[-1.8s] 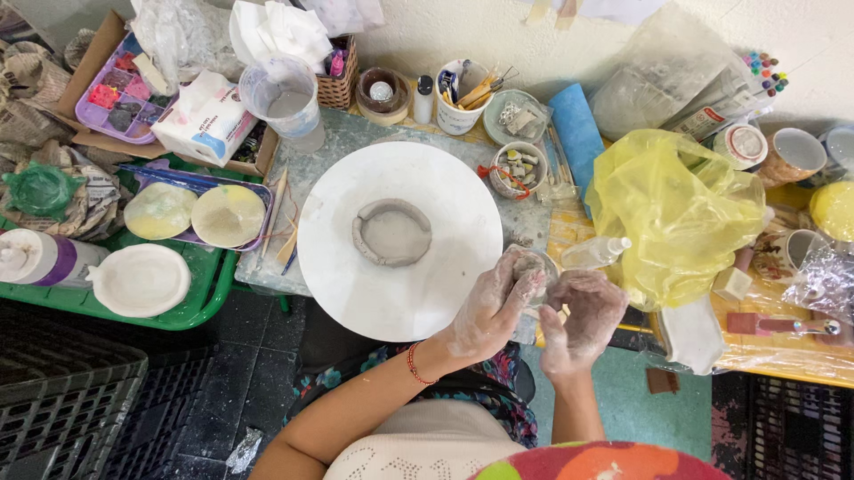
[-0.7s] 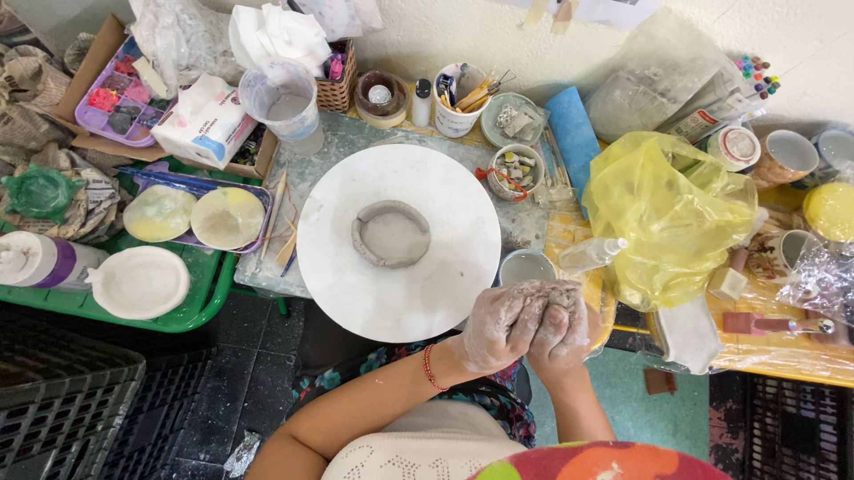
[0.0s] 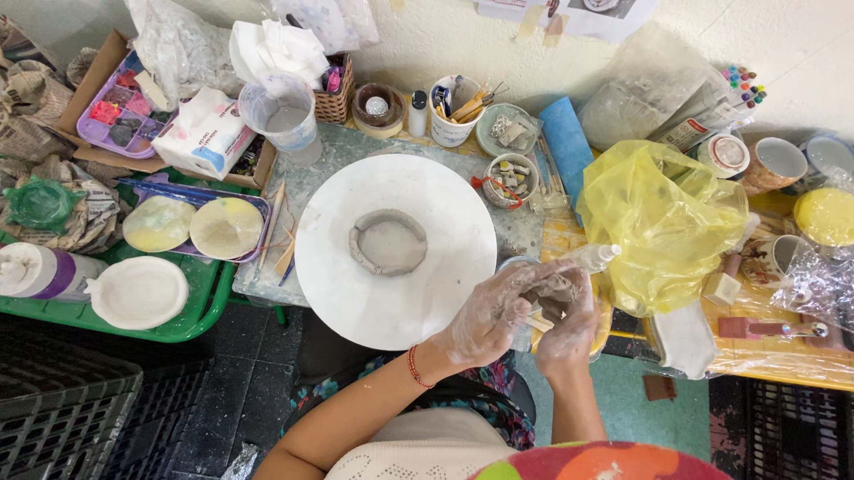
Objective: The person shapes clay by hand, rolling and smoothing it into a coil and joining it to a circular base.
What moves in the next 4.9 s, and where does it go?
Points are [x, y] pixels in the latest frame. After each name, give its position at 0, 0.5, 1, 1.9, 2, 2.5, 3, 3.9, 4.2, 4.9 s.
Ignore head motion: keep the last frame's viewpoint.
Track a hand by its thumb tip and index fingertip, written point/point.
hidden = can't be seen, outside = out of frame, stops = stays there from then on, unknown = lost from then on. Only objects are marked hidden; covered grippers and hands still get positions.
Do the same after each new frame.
small lump of gray clay: [552, 289] [542, 289] [536, 295] [546, 274] [546, 276] [521, 279] [526, 291] [537, 301] [538, 293] [539, 305]
left hand: [529, 301]/[555, 271] [519, 283]/[550, 263] [526, 305]/[537, 282] [529, 287]/[537, 239] [526, 285]/[538, 239] [529, 289]/[530, 259] [526, 299]/[534, 276] [522, 327]/[539, 294] [519, 285]/[553, 271] [525, 319]/[550, 290]
right hand: [575, 301]/[561, 264] [529, 292]/[538, 278] [543, 296]/[540, 285] [536, 289]/[574, 254] [539, 290]/[573, 243] [539, 311]/[555, 240] [547, 297]/[543, 280] [540, 307]/[528, 300] [532, 300]/[529, 281] [535, 299]/[529, 289]

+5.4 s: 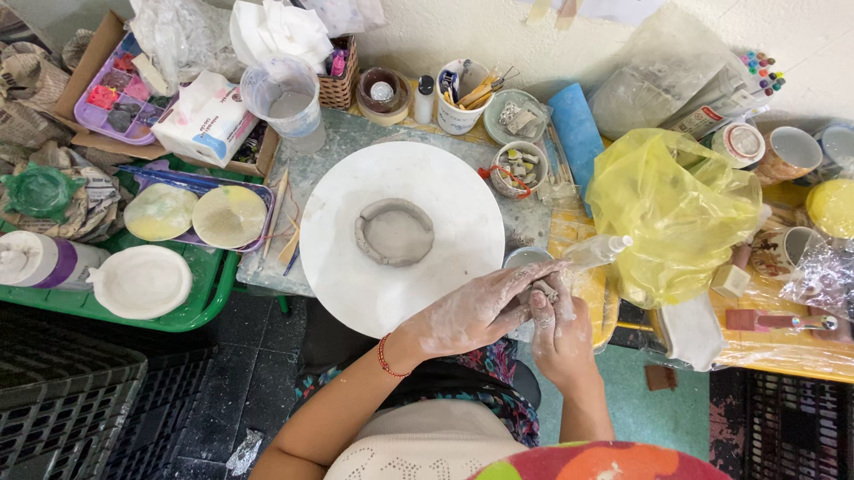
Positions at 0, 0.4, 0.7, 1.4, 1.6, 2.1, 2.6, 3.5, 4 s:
small lump of gray clay: [540, 293] [540, 295] [535, 285] [525, 282] [523, 275] [533, 288] [540, 270] [551, 297] [553, 288]
left hand: [531, 316]/[560, 263] [537, 330]/[557, 261] [542, 297]/[543, 242] [514, 286]/[535, 263] [518, 291]/[522, 250] [529, 293]/[531, 267] [531, 288]/[541, 260] [501, 269]/[525, 231] [543, 290]/[546, 285]
right hand: [539, 293]/[529, 283] [540, 297]/[532, 290] [539, 295]/[545, 253] [535, 292]/[526, 274] [520, 296]/[522, 281] [532, 286]/[524, 281] [556, 286]/[551, 262] [583, 275]/[565, 314] [591, 275]/[594, 212]

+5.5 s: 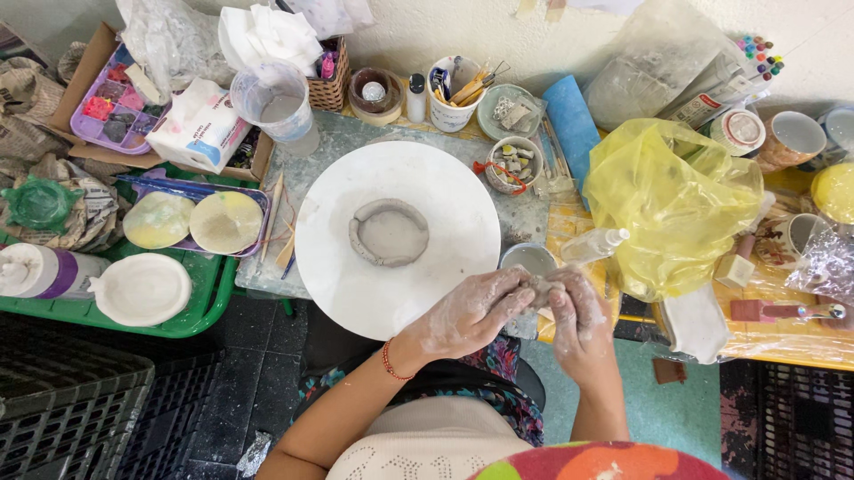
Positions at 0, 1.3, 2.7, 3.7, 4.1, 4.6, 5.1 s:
small lump of gray clay: [539, 289] [531, 260] [535, 285] [518, 273] [515, 266] [528, 282] [521, 284]
left hand: [525, 304]/[530, 284] [525, 269]/[530, 247] [524, 290]/[545, 266] [512, 280]/[530, 264] [507, 268]/[533, 243] [516, 293]/[538, 250] [515, 317]/[517, 228]
right hand: [555, 286]/[546, 286] [546, 270]/[537, 268] [536, 292]/[538, 275] [525, 282]/[519, 271] [527, 272]/[523, 253] [518, 281]/[527, 252] [527, 283]/[521, 269]

